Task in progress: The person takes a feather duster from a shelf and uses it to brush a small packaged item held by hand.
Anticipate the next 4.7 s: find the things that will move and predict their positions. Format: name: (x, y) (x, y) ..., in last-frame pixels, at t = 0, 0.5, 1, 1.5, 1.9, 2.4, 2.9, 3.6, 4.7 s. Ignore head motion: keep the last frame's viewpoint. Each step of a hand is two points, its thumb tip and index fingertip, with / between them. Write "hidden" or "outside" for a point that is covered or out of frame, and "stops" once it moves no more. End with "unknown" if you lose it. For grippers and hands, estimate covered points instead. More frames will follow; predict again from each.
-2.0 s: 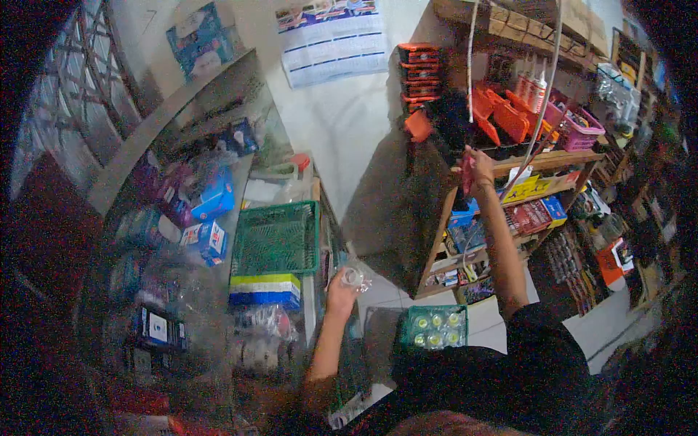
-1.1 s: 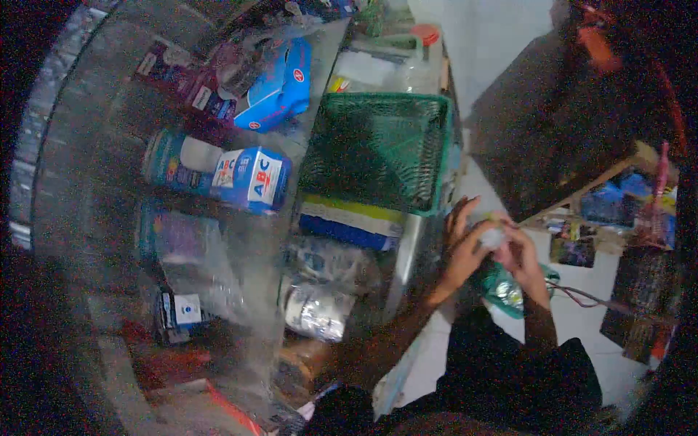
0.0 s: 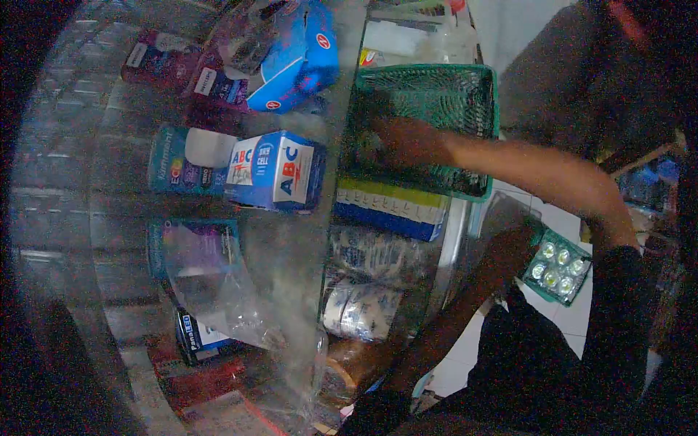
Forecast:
plastic-wrapped tape roll with yellow label: (551, 280) (551, 280) (551, 280) (557, 273) (553, 278) (526, 254) (514, 214) (523, 207) hidden
left hand: (533, 248)/(530, 226) (529, 255)/(521, 241) (554, 251)/(536, 244) (562, 267)/(542, 259) (549, 266)/(529, 261) (533, 234)/(513, 230) (515, 204)/(518, 207) (513, 196)/(526, 196) (507, 207)/(524, 210)
right hand: (375, 162)/(374, 133) (452, 171)/(435, 124) (556, 270)/(562, 261) (547, 270)/(565, 268) (550, 271)/(564, 274) (521, 278)/(541, 246) unknown

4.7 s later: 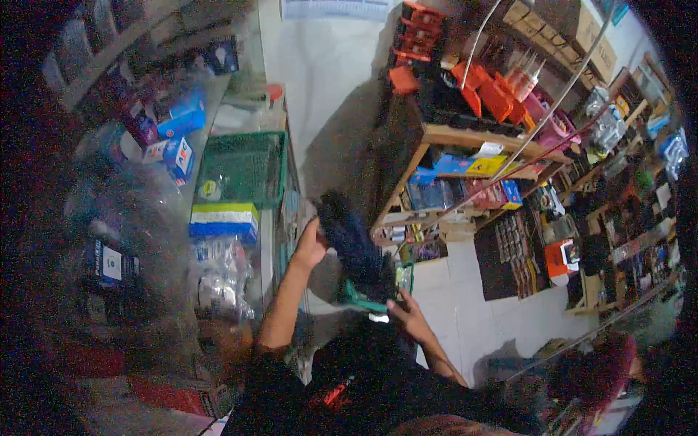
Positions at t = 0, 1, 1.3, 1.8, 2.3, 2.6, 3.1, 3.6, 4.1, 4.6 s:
dark feather duster with pink handle: (359, 251) (360, 258) (362, 246) (356, 245) (346, 244) (343, 252) (343, 252) (360, 245) (357, 251) (368, 253)
plastic-wrapped tape roll with yellow label: hidden (317, 212) (322, 223) (319, 225) (311, 225) (313, 224) (315, 221) (317, 219) (325, 226) (328, 221)
left hand: (319, 216)/(333, 216) (310, 207)/(335, 208) (306, 206)/(332, 205) (308, 206)/(330, 204) (301, 207)/(322, 203) (298, 206)/(324, 204) (300, 207)/(322, 204) (311, 211)/(319, 208) (316, 217)/(327, 214) (320, 222)/(326, 218)
right hand: (389, 301)/(391, 290) (402, 307)/(400, 311) (398, 299)/(399, 307) (394, 297)/(397, 306) (394, 292)/(398, 304) (398, 293)/(403, 304) (394, 296)/(399, 307) (401, 293)/(403, 304) (398, 298)/(401, 309) (405, 304)/(409, 314)

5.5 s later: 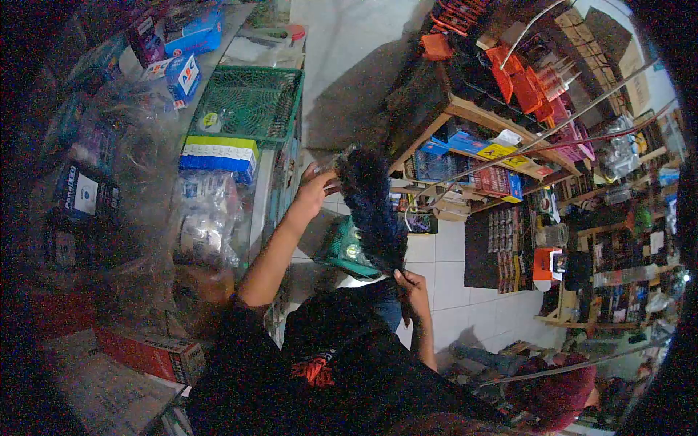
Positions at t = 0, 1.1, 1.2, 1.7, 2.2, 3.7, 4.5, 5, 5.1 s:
dark feather duster with pink handle: (374, 214) (374, 207) (374, 208) (369, 208) (372, 206) (364, 215) (358, 209) (356, 215) (363, 208)
left hand: (332, 171)/(327, 161) (335, 164)/(333, 155) (334, 165)/(333, 155) (334, 170)/(341, 162) (334, 167)/(340, 156) (321, 157)/(338, 155) (323, 158)/(341, 154) (334, 167)/(347, 162) (325, 168)/(340, 158)

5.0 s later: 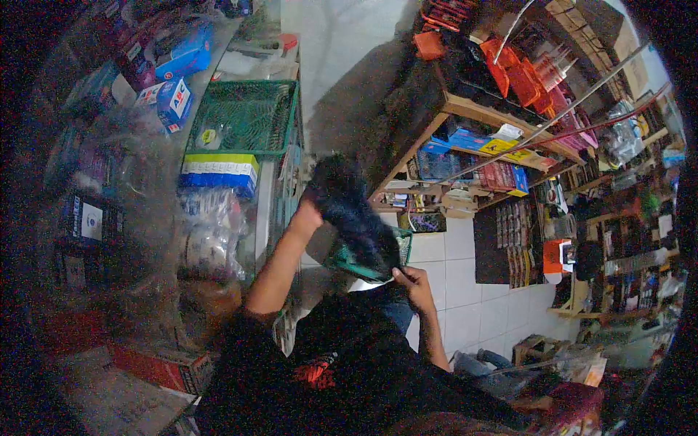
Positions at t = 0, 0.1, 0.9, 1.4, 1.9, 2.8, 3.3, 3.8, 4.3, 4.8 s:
dark feather duster with pink handle: (358, 221) (365, 214) (369, 220) (377, 223) (357, 224) (354, 222) (364, 212) (356, 219) (360, 215) (361, 215)
plastic-wrapped tape roll with yellow label: hidden hidden hidden (339, 191) (344, 167) (351, 171) hidden hidden hidden hidden
left hand: (333, 175)/(346, 169) (324, 177)/(338, 166) (327, 173)/(342, 168) (336, 175)/(347, 176) (348, 186)/(347, 171) (338, 183)/(334, 170) (335, 178)/(338, 171) (335, 186)/(333, 173) (340, 182)/(340, 170) (340, 183)/(338, 170)

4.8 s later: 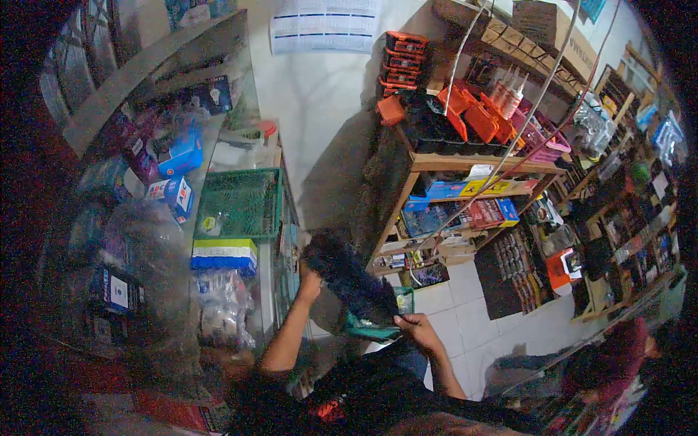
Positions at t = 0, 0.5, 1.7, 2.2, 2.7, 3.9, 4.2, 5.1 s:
dark feather duster with pink handle: (352, 280) (361, 276) (357, 281) (362, 276) (357, 282) (364, 284) (371, 279) (360, 284)
left hand: (329, 255)/(326, 244) (330, 256)/(329, 242) (334, 260)/(322, 241) (338, 263)/(325, 242) (337, 264)/(328, 250) (340, 264)/(336, 249) stops

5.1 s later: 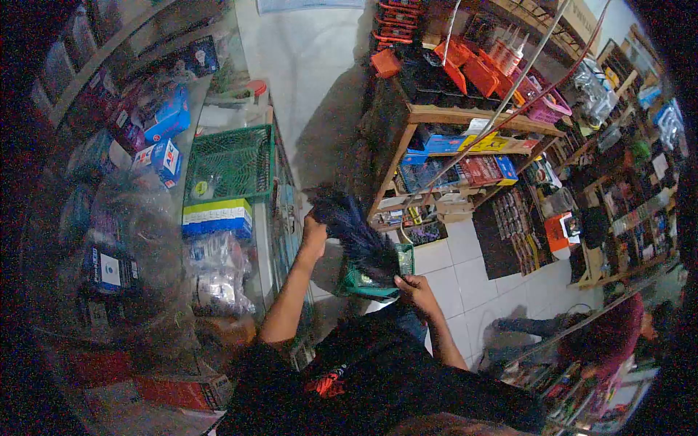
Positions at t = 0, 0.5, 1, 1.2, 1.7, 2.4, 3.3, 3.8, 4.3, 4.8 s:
dark feather duster with pink handle: (360, 239) (378, 226) (382, 224) (370, 235) (358, 238) (349, 242) (347, 243) (337, 250) (337, 249) (347, 240)
left hand: (337, 214)/(333, 203) (325, 209)/(329, 204) (328, 208)/(322, 203) (336, 219)/(332, 204) (319, 208)/(323, 202) (313, 202)/(328, 195) (295, 198)/(323, 187) (293, 198)/(328, 186) stops

